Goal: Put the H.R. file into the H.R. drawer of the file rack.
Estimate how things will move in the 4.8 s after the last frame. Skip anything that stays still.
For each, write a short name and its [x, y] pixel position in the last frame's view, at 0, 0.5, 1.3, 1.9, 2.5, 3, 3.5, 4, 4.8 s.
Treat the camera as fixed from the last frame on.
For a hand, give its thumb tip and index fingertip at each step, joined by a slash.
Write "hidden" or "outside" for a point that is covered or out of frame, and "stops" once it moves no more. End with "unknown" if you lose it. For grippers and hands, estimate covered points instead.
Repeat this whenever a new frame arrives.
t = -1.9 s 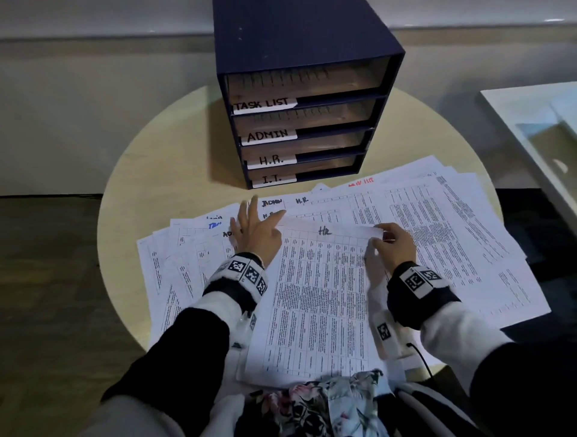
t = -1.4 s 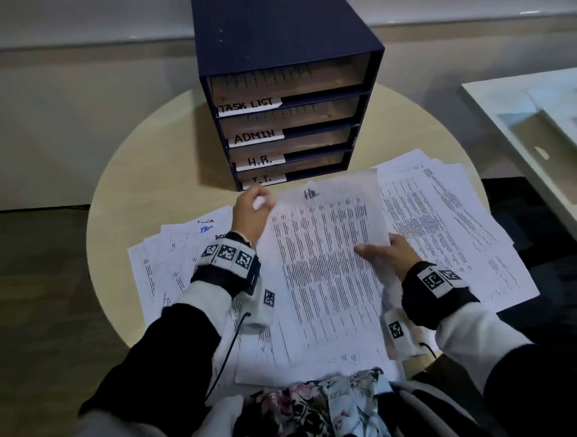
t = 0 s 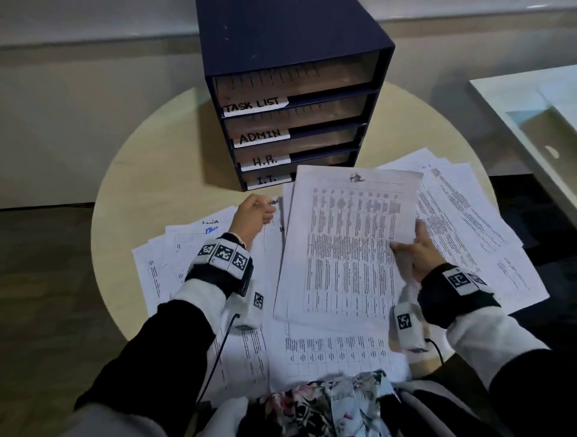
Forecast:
stack of H.R. papers: [348, 249] [357, 277] [346, 278] [331, 278] [360, 115] [350, 176] [329, 219] [313, 240] [319, 229]
left hand: [266, 203]/[274, 204] [281, 235]/[277, 227] [264, 233]/[251, 223] [282, 202]/[296, 203] [277, 112]/[263, 104] [289, 137]/[272, 126] [277, 186]/[272, 183] [268, 210]/[265, 213] [269, 200]/[275, 201]
right hand: [391, 247]/[395, 222] [407, 265]/[404, 264] [392, 252]/[385, 245] [372, 241]/[374, 241] [444, 101]/[481, 86] [440, 115]/[487, 109] [380, 165]/[386, 165] [360, 227]/[365, 225] [370, 237]/[353, 228]

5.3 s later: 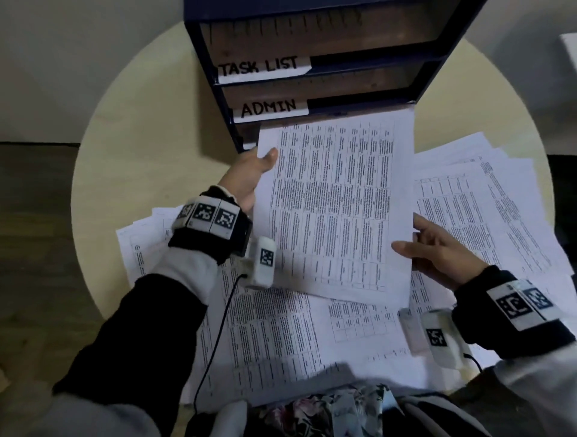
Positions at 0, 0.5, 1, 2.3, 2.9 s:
stack of H.R. papers: [334, 203] [326, 154] hidden hidden hidden
H.R. printed sheet: [365, 323] [365, 323] [365, 323] [365, 323] [338, 275]
left hand: [277, 150]/[273, 150] [281, 128]/[254, 136] [284, 150]/[271, 138] [320, 250]/[301, 184] [283, 201]/[290, 211]
right hand: [400, 251]/[376, 217] [385, 179]/[382, 167] [365, 121]/[364, 115] [346, 206]/[338, 196] [362, 217]/[385, 189]

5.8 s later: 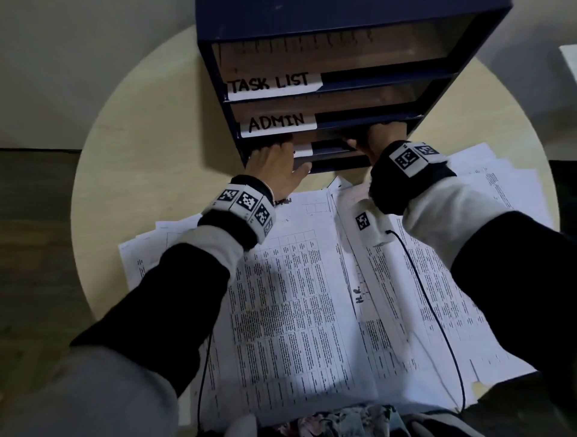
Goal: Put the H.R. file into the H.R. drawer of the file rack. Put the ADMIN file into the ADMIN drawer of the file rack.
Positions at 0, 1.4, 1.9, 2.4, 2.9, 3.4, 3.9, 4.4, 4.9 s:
ADMIN printed sheet: [281, 311] [324, 282] [351, 272] [347, 241] [340, 174] [316, 105] [326, 101] hidden hidden
left hand: [309, 159]/[286, 150] [293, 196]/[281, 201] [291, 215]/[291, 227] [281, 197]/[283, 191] [259, 142]/[260, 142] [244, 143]/[253, 134] [286, 131]/[271, 122] [333, 184]/[323, 153] [391, 217]/[359, 199]
right hand: [359, 103]/[369, 126] [367, 262]/[365, 255] [403, 258]/[404, 256] [401, 233]/[400, 236] [417, 211]/[411, 208] [386, 105]/[405, 74] [382, 108]/[376, 103] [418, 174]/[415, 160] [414, 233]/[414, 208]

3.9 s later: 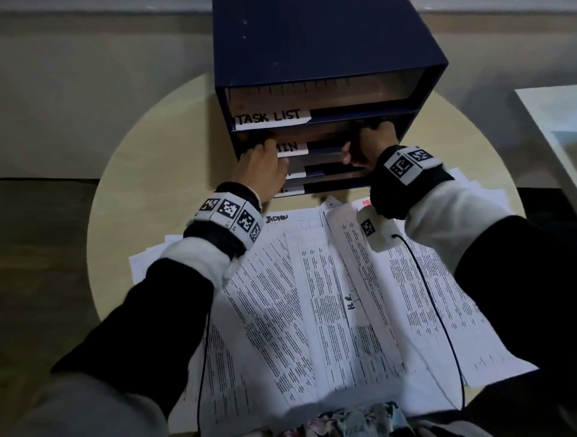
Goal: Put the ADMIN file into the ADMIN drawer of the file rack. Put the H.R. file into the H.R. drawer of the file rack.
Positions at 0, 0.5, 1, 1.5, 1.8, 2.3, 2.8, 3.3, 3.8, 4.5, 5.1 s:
H.R. printed sheet: [419, 284] [419, 284] [419, 284] [412, 276] [364, 264] [327, 226] [320, 186] [312, 171] [316, 166] hidden hidden
left hand: [283, 155]/[270, 149] [323, 200]/[314, 174] [377, 231]/[348, 215] [367, 231]/[357, 227] [305, 216]/[302, 215] [264, 166]/[268, 186] [283, 193]/[278, 191] [273, 176]/[270, 180] [293, 182]/[277, 171] [307, 199]/[299, 184] [342, 223]/[353, 203]
right hand: [362, 137]/[358, 134] [397, 191]/[394, 181] [399, 245]/[398, 224] [396, 230]/[398, 225] [392, 219]/[412, 204] [380, 255]/[389, 256] [376, 193]/[373, 190] [361, 177]/[366, 174] [359, 160]/[356, 156] [369, 197]/[366, 195] [388, 257]/[382, 252]

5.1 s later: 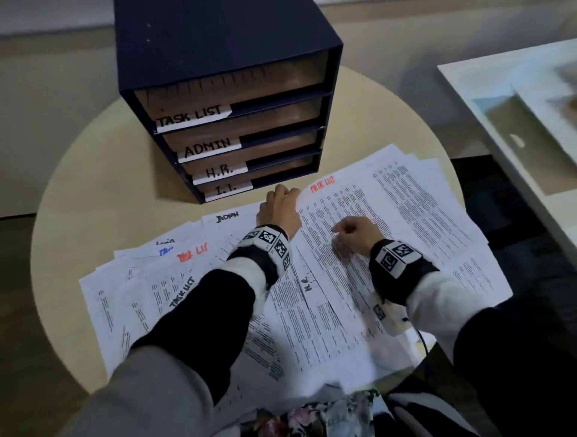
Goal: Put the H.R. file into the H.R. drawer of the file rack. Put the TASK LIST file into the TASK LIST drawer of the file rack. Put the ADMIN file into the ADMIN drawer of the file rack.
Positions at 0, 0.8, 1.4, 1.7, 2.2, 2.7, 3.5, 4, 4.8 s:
TASK LIST sheet with red heading: [356, 252] [310, 277] [307, 297] [305, 294] [270, 241] [251, 170] [231, 95] [239, 90] [231, 77]
ADMIN printed sheet: hidden [354, 262] [354, 262] [354, 262] [354, 262] [354, 262] [354, 262] [354, 262] [368, 289]
left hand: [289, 210]/[298, 190] [255, 202]/[254, 204] [253, 236]/[256, 229] [237, 227]/[237, 209] [217, 188]/[210, 193] [182, 116]/[185, 129] [175, 130]/[175, 121] [218, 127]/[199, 112] [309, 205]/[303, 197]
right hand: [338, 236]/[333, 232] [348, 233]/[347, 222] [346, 248]/[347, 249] [348, 240]/[346, 237] [325, 189]/[318, 186] [318, 203]/[314, 199] [296, 81]/[301, 69] [289, 82]/[294, 88] [355, 233]/[354, 230]

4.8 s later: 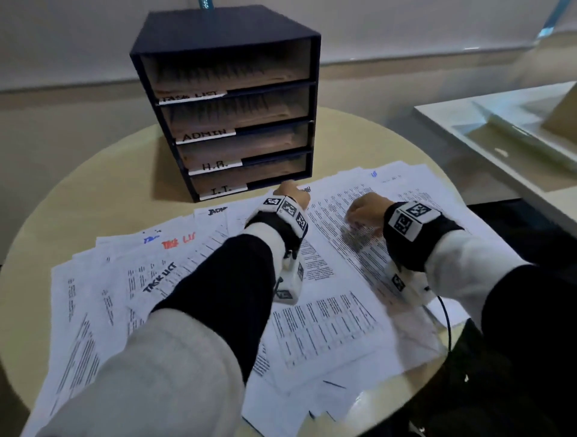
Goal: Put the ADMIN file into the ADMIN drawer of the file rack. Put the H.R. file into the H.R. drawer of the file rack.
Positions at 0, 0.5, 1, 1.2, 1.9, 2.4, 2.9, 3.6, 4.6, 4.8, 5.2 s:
ADMIN printed sheet: [365, 248] [344, 272] [252, 238] [248, 236] [243, 161] [238, 107] [235, 112] [229, 115] stops
H.R. printed sheet: [323, 266] [323, 266] [323, 266] [323, 266] [323, 266] [323, 266] [323, 266] [323, 266] [282, 230] [286, 233] [274, 184]
left hand: [302, 196]/[296, 193] [271, 178]/[274, 165] [204, 173]/[201, 168] [201, 203]/[208, 200] [188, 138]/[193, 139] [185, 139]/[188, 123] [226, 138]/[207, 136] [246, 219]/[232, 226] [215, 178]/[221, 186] [205, 184]/[194, 194] [231, 187]/[235, 189]
right hand: [351, 220]/[350, 223] [348, 223]/[370, 201] [319, 194]/[313, 195] [313, 198]/[304, 196] [316, 182]/[305, 177] [296, 109]/[288, 102] [275, 108]/[272, 117] [289, 184]/[287, 188] [325, 199]/[327, 205] [335, 199]/[329, 207] [323, 161]/[315, 161]

